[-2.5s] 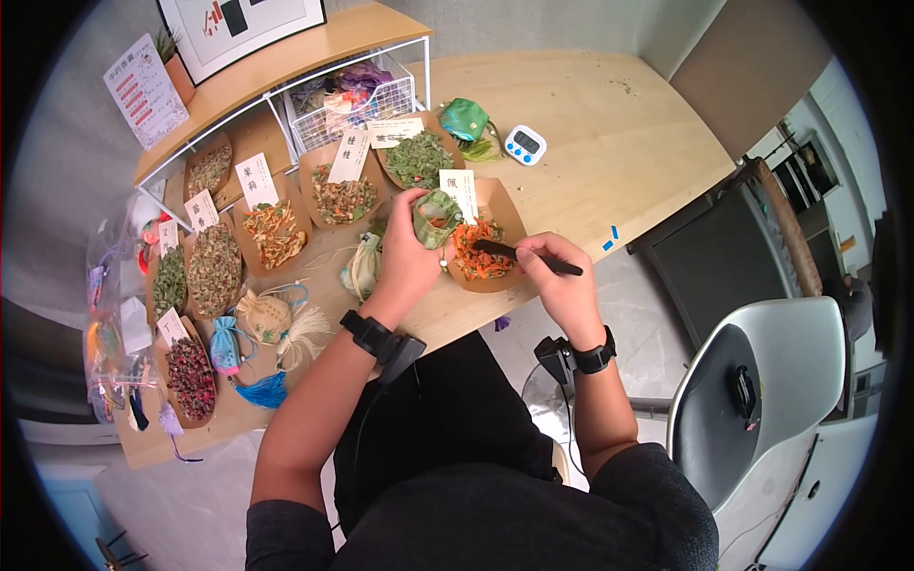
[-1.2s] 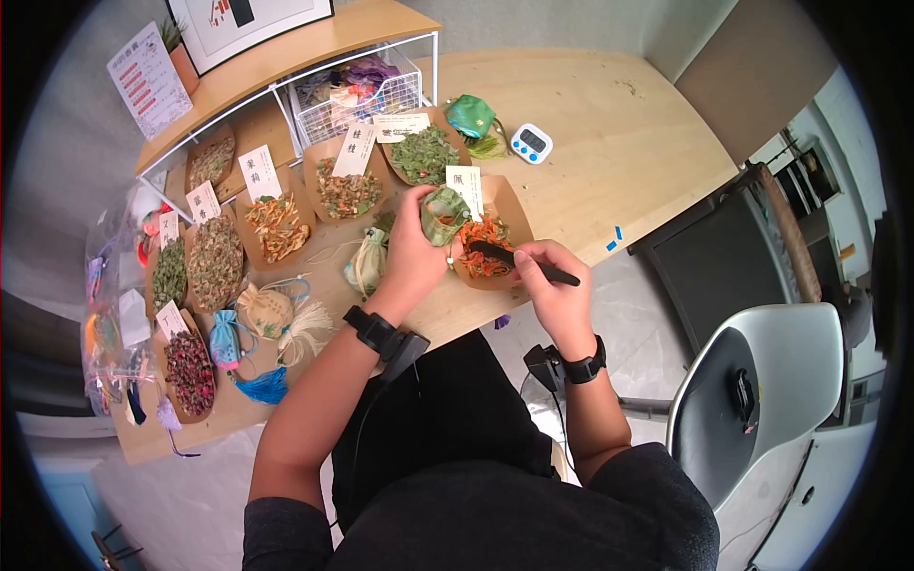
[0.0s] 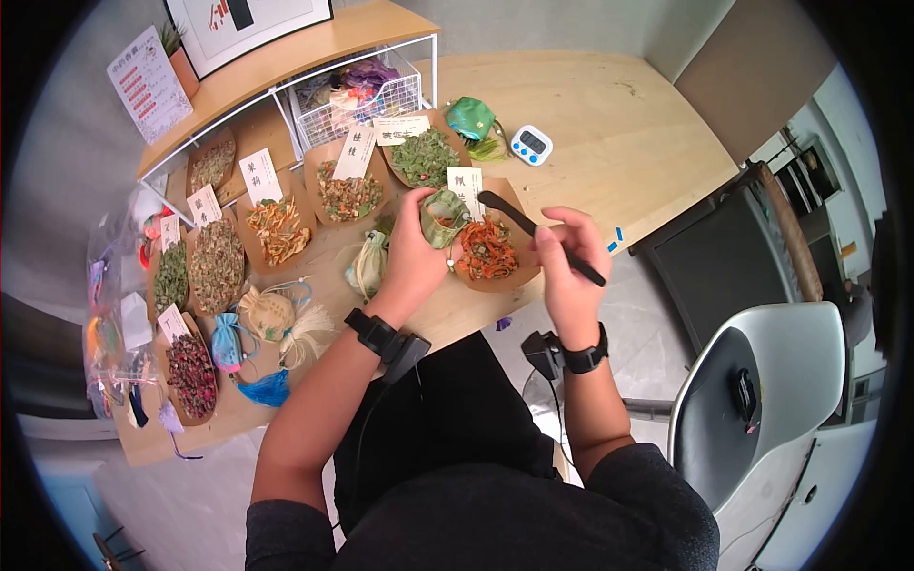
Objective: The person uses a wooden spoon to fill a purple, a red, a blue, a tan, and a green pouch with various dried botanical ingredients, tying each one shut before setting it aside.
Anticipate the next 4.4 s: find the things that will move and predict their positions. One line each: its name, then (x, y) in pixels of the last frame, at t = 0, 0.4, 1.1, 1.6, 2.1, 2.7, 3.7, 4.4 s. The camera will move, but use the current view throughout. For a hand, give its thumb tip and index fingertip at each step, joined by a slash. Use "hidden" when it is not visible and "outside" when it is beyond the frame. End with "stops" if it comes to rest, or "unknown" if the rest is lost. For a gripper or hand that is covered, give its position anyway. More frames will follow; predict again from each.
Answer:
dark wooden tongs: (544, 237) (520, 286) (523, 231) (518, 228) (510, 252) (527, 237) (527, 229) (501, 241)
right hand: (538, 232)/(544, 215) (515, 297)/(512, 280) (520, 236)/(516, 223) (519, 233)/(511, 224) (505, 258)/(502, 247) (525, 241)/(517, 214) (524, 229)/(520, 226) (495, 240)/(492, 228)

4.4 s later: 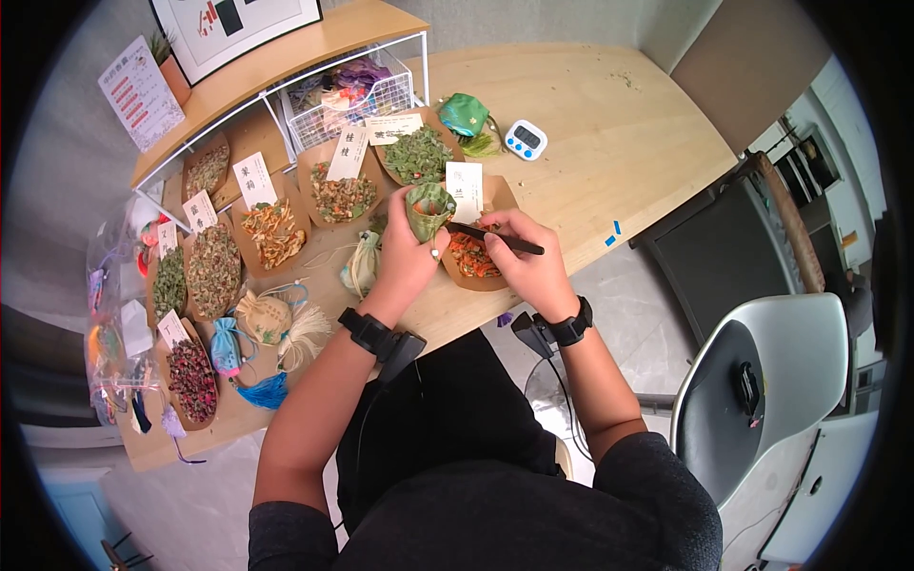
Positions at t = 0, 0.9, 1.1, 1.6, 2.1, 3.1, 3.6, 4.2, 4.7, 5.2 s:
dark wooden tongs: (496, 238) (536, 210) (537, 224) (501, 233) (528, 225) (550, 229) (535, 252) (551, 226) (544, 210) (530, 226)
right hand: (490, 238)/(486, 226) (534, 204)/(528, 206) (534, 215)/(529, 218) (492, 232)/(491, 228) (525, 221)/(521, 204) (547, 226)/(544, 226) (530, 252)/(529, 247) (549, 226)/(544, 212) (540, 203)/(535, 203) (527, 221)/(525, 223)

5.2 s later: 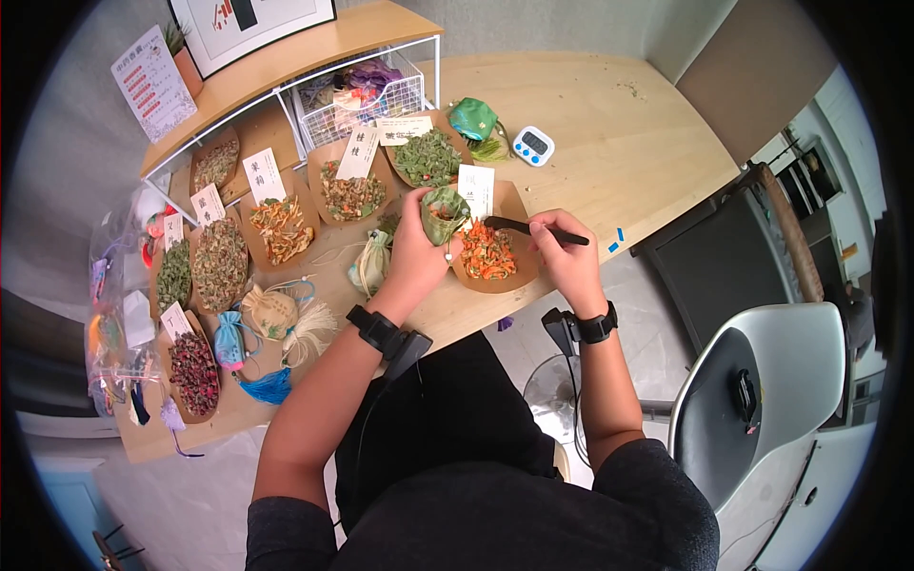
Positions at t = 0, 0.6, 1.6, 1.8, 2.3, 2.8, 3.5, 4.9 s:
dark wooden tongs: (537, 230) (510, 239) (509, 225) (529, 223) (549, 267) (538, 261) (555, 239) (510, 236)
right hand: (534, 225)/(532, 227) (501, 237)/(502, 234) (506, 224)/(500, 206) (525, 223)/(519, 213) (548, 277)/(543, 266) (535, 269)/(533, 252) (554, 237)/(554, 233) (496, 238)/(500, 232)

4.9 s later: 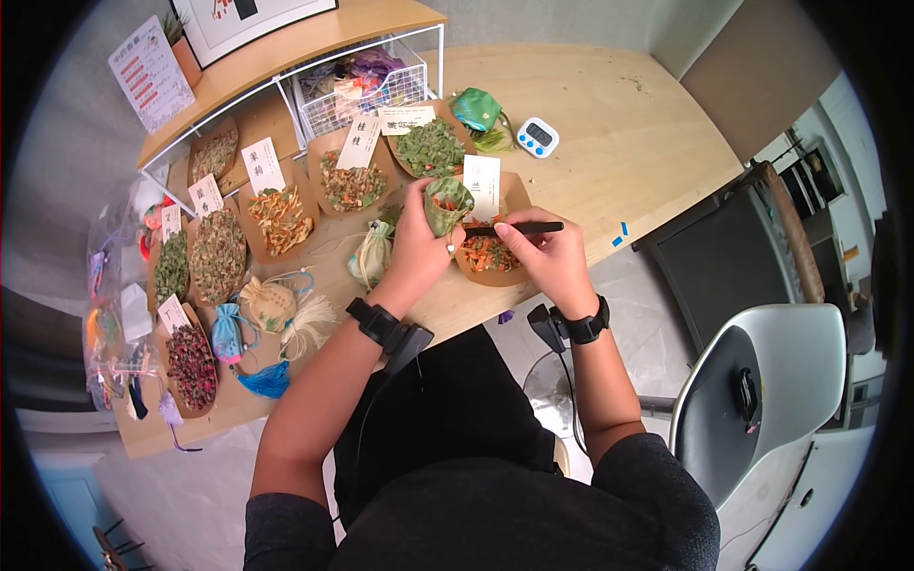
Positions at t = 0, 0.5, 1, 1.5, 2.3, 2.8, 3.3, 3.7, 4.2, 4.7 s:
dark wooden tongs: (514, 228) (539, 217) (539, 200) (560, 231) (541, 253) (528, 233) (525, 233) (561, 199) (563, 212) (529, 235)
right hand: (500, 230)/(504, 223) (532, 210)/(531, 200) (530, 193)/(533, 176) (555, 222)/(555, 219) (539, 260)/(533, 246) (531, 243)/(525, 227) (526, 241)/(522, 229) (563, 206)/(560, 193) (564, 205)/(564, 205) (523, 234)/(529, 230)

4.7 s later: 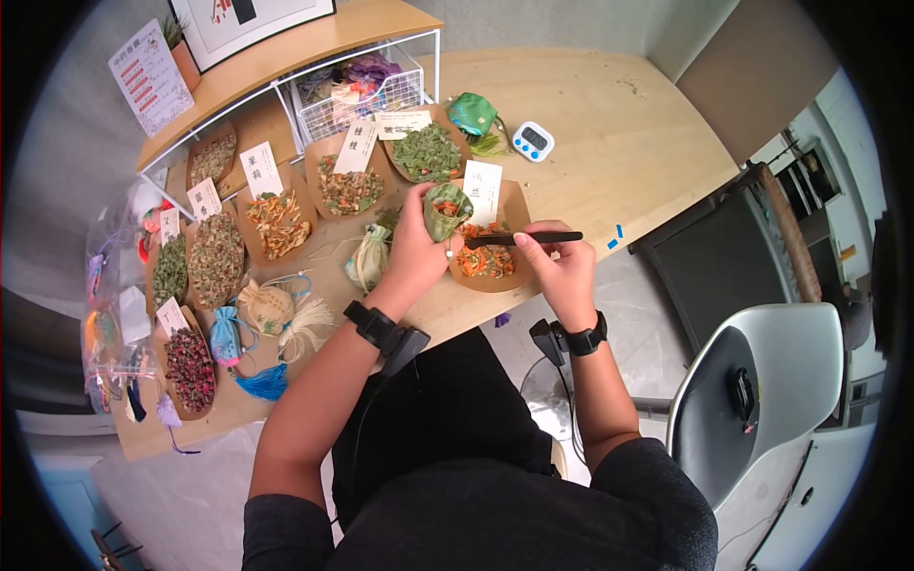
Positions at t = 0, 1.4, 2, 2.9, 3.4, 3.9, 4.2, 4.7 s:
dark wooden tongs: (524, 238) (561, 225) (512, 223) (537, 207) (525, 268) (542, 252) (534, 222) (543, 249)
right hand: (518, 237)/(524, 233) (558, 216)/(559, 218) (506, 221)/(510, 218) (531, 202)/(537, 194) (518, 269)/(524, 260) (538, 248)/(543, 234) (529, 219)/(539, 202) (542, 248)/(542, 241)

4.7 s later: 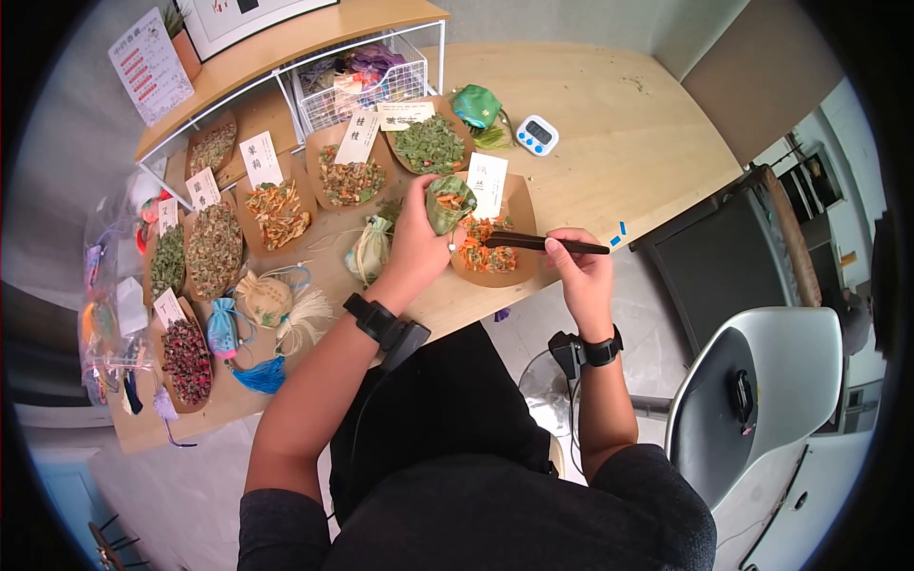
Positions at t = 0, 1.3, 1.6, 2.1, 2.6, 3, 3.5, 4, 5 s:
light green fabric pouch: (450, 204) (434, 198) (432, 198) (443, 202) stops
dark wooden tongs: (547, 244) (521, 230) (549, 210) (552, 197) (565, 260) (565, 259) (557, 210) (513, 254) (546, 206)
left hand: (462, 226)/(441, 180) (455, 217)/(426, 169) (451, 215)/(424, 168) (459, 223)/(434, 172) stops
right hand: (546, 243)/(546, 236) (516, 235)/(518, 224) (543, 215)/(548, 206) (550, 203)/(555, 191) (560, 261)/(567, 254) (558, 261)/(565, 255) (550, 218)/(559, 208) (505, 258)/(515, 250) (542, 207)/(551, 200)

